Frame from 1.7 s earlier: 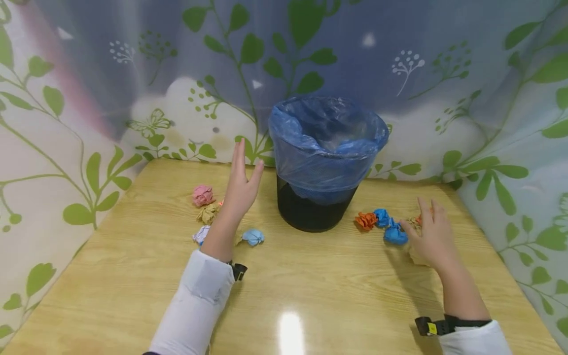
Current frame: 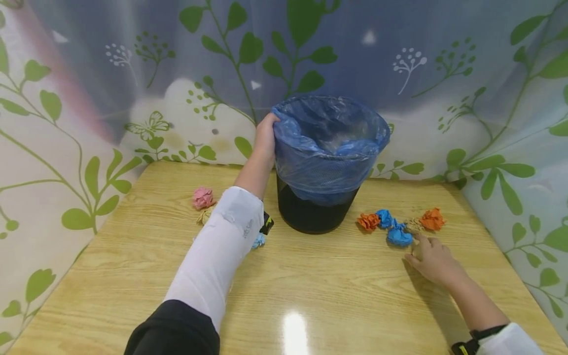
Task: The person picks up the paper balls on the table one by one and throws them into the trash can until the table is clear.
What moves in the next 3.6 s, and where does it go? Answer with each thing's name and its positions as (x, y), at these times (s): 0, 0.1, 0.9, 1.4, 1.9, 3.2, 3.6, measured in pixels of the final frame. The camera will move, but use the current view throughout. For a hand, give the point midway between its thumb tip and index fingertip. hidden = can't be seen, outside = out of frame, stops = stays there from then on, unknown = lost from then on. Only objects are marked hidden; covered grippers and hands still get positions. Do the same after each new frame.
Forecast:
yellow crumpled paper ball: hidden hidden hidden (424, 244) (432, 209) (386, 81) (348, 82)
right hand: (404, 242) (404, 243) (406, 250) (411, 241) (416, 205) (372, 86) (336, 86)

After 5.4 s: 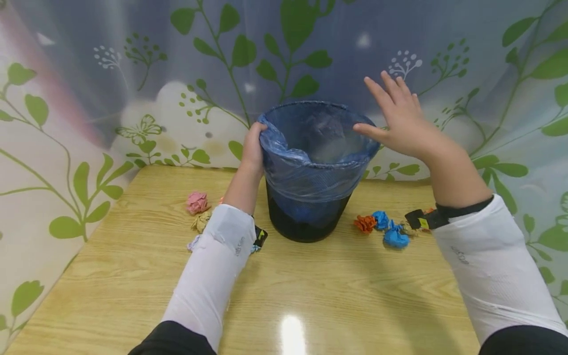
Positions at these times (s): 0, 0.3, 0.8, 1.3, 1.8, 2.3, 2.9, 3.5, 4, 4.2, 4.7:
right hand: (357, 105) (382, 114) (417, 141) (421, 168) (420, 188) (420, 199) (412, 204) (418, 210) (421, 216) (421, 217) (428, 224)

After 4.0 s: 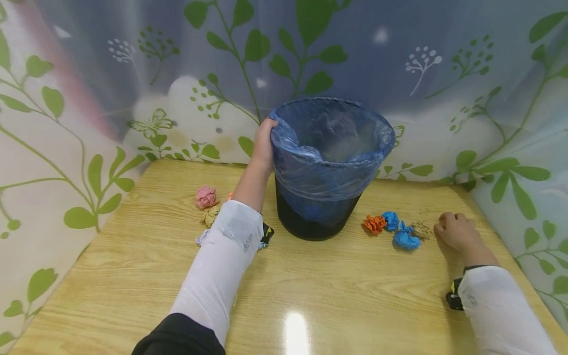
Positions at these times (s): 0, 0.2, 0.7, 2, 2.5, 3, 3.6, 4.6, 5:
orange crumpled paper ball: hidden hidden hidden (448, 188) (446, 161) (433, 130) (410, 100) (352, 118) (344, 126)
right hand: (433, 219) (433, 219) (440, 227) (437, 191) (433, 164) (418, 133) (393, 97) (336, 116) (327, 126)

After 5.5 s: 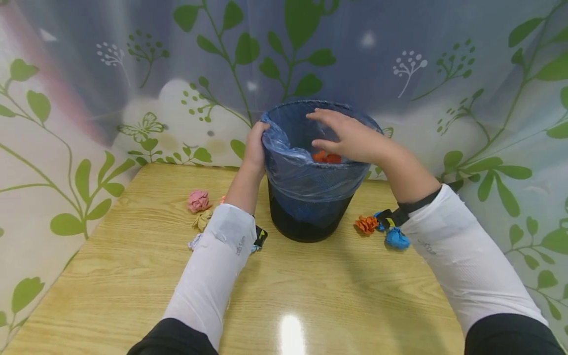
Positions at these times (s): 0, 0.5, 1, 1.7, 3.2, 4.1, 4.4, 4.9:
orange crumpled paper ball: (326, 157) (316, 210) stops
right hand: (310, 133) (327, 112) (360, 114) (403, 162) (397, 217) (397, 227) (400, 228) (402, 231)

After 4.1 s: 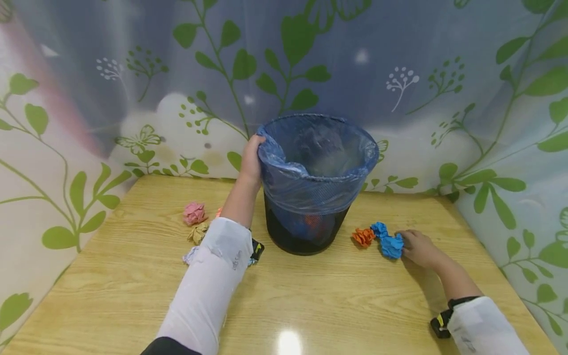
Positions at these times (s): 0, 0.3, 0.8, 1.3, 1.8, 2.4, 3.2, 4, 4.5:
yellow crumpled paper ball: (406, 241) (407, 240) (408, 241) (410, 243) (417, 238) (426, 223) (417, 169) (391, 114) (357, 115)
right hand: (394, 238) (397, 239) (400, 242) (401, 243) (406, 238) (412, 224) (399, 172) (372, 118) (340, 119)

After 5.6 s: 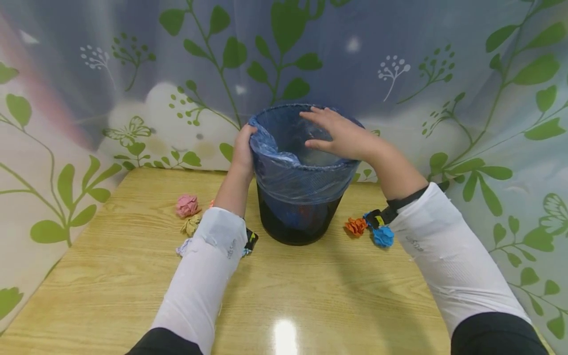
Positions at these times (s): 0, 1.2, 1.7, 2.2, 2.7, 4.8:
right hand: (303, 131) (383, 131) (388, 162) (380, 191) (372, 215) unknown

